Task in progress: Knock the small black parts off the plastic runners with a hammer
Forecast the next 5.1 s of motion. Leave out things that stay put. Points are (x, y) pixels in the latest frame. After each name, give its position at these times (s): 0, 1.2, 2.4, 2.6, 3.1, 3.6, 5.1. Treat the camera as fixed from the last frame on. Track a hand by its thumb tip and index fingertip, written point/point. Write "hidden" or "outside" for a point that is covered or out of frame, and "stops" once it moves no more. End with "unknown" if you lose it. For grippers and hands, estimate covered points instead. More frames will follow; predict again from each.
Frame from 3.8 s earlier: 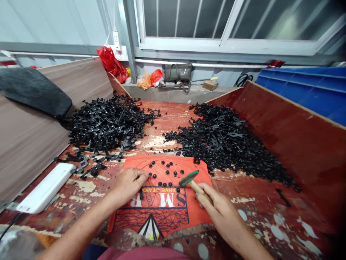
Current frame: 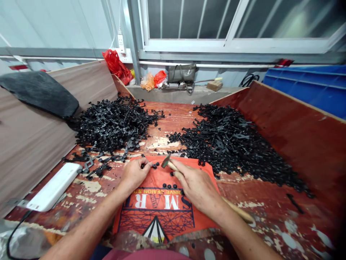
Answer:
green-headed hammer with wooden handle: (172, 166) (167, 159) (181, 171) (185, 174) (183, 174) (168, 169) (185, 164)
black plastic runner: (146, 165) (142, 166) (149, 172) (157, 172) (157, 175) (156, 176) (160, 158)
left hand: (151, 163)/(149, 169) (140, 170)/(143, 167) (155, 169)/(150, 174) (159, 167)/(154, 172) (161, 168)/(155, 174) (161, 168)/(154, 174) (164, 161)/(164, 153)
right hand: (178, 172)/(169, 159) (171, 165)/(165, 156) (185, 177)/(179, 173) (189, 181)/(184, 178) (188, 179)/(178, 169) (176, 175)/(167, 162) (189, 169)/(182, 155)

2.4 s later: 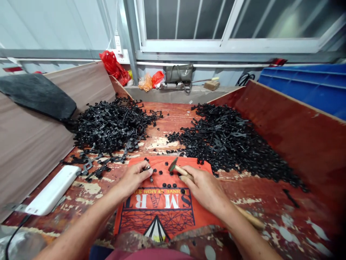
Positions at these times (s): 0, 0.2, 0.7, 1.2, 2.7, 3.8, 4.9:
green-headed hammer with wooden handle: (180, 170) (185, 173) (182, 173) (168, 169) (184, 163) (184, 156) (181, 157)
black plastic runner: (149, 172) (156, 172) (157, 175) (156, 176) (159, 158) stops
left hand: (155, 169)/(149, 174) (159, 166)/(153, 172) (160, 168)/(155, 174) (160, 168)/(154, 175) (163, 160)/(163, 153) stops
right hand: (184, 176)/(178, 172) (189, 179)/(183, 177) (187, 178)/(177, 168) (176, 174)/(167, 162) (188, 167)/(181, 155) (188, 162)/(181, 149) (185, 161)/(178, 147)

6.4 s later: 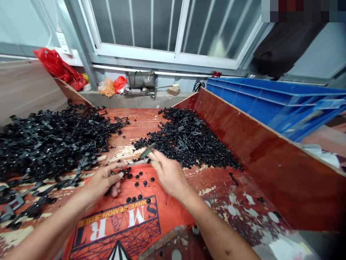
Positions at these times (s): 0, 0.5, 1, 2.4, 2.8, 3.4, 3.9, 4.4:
green-headed hammer with wooden handle: (151, 156) (173, 155) (152, 173) (139, 190) (162, 193) (156, 195) (138, 194) (141, 188)
black plastic runner: hidden hidden (137, 184) (108, 199) (108, 191) (108, 193) stops
left hand: (126, 172)/(126, 163) (77, 139)/(63, 117) (145, 189)/(148, 174) (117, 196)/(118, 201) (121, 196)/(119, 204) (122, 196)/(121, 204) (118, 197)/(121, 204) (118, 197)/(120, 205)
right hand: (154, 162)/(151, 152) (177, 158)/(171, 154) (152, 177)/(148, 169) (136, 198)/(131, 188) (159, 198)/(154, 193) (156, 201)/(150, 194) (142, 203)/(132, 187) (142, 198)/(133, 183)

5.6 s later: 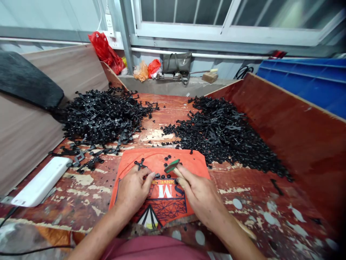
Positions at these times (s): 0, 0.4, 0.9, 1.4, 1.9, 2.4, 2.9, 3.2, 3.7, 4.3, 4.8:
green-headed hammer with wooden handle: (178, 172) (165, 176) (166, 175) (189, 180) (186, 182) (185, 183) (176, 176) (173, 176) (171, 178) (170, 174) (185, 172)
black plastic runner: (142, 168) (143, 167) (143, 163) (147, 177) (154, 181) (160, 186) (160, 186) (158, 186) (157, 190) (158, 188) (167, 180)
left hand: (152, 172)/(152, 177) (152, 172)/(152, 178) (148, 170)/(155, 170) (145, 169)/(150, 165) unknown
right hand: (181, 178)/(172, 165) (173, 182)/(165, 168) (171, 183)/(163, 168) (190, 185)/(182, 172) (188, 187)/(181, 175) (187, 187)/(179, 175) (181, 183)/(173, 168) (177, 182)/(169, 169) (178, 184)/(169, 169) (176, 183)/(168, 168) (177, 184)/(175, 180)

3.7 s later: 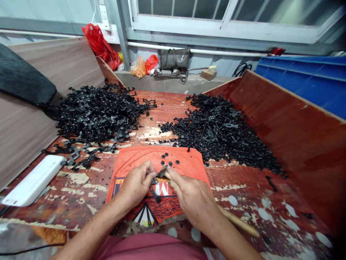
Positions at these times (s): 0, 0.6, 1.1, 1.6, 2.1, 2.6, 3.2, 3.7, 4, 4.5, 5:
green-headed hammer with wooden handle: (168, 176) (167, 172) (181, 169) (189, 174) (194, 177) (193, 182) (189, 182) (182, 174) (188, 171) (181, 173) (176, 175)
black plastic runner: (154, 188) (155, 186) (163, 178) (159, 165) (165, 172) (162, 173) stops
left hand: (155, 173)/(153, 177) (155, 173)/(154, 176) (165, 174)/(160, 167) (162, 168)/(161, 170) (168, 173)/(164, 173) (163, 168)/(153, 179) (163, 169)/(155, 180) (162, 169)/(154, 180) (162, 168)/(152, 180) (165, 171)/(155, 183) (163, 170)/(153, 182)
right hand: (174, 181)/(166, 167) (172, 180)/(165, 166) (173, 181)/(172, 177) (182, 181)/(178, 179) (189, 185)/(184, 175) (192, 189)/(185, 179) (193, 189)/(183, 178) (185, 179)/(177, 164) (191, 176)/(183, 163) (185, 179)/(177, 165) (182, 181)/(173, 168)

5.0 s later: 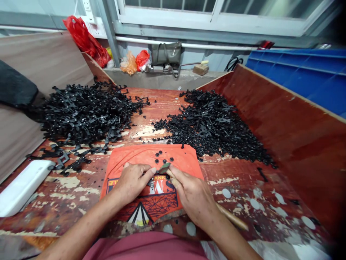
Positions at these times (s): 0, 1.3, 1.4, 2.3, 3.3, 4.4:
green-headed hammer with wooden handle: (169, 173) (184, 164) (183, 169) (183, 168) (164, 161) (211, 132)
black plastic runner: (155, 173) (147, 159) (148, 158) (150, 160) (150, 159) hidden
left hand: (156, 169)/(146, 182) (152, 159)/(148, 163) (154, 157)/(147, 160) stops
right hand: (175, 179)/(166, 166) (185, 169)/(178, 158) (187, 172)/(181, 161) (187, 171)/(180, 159) (171, 164)/(164, 151) (215, 133)/(214, 131)

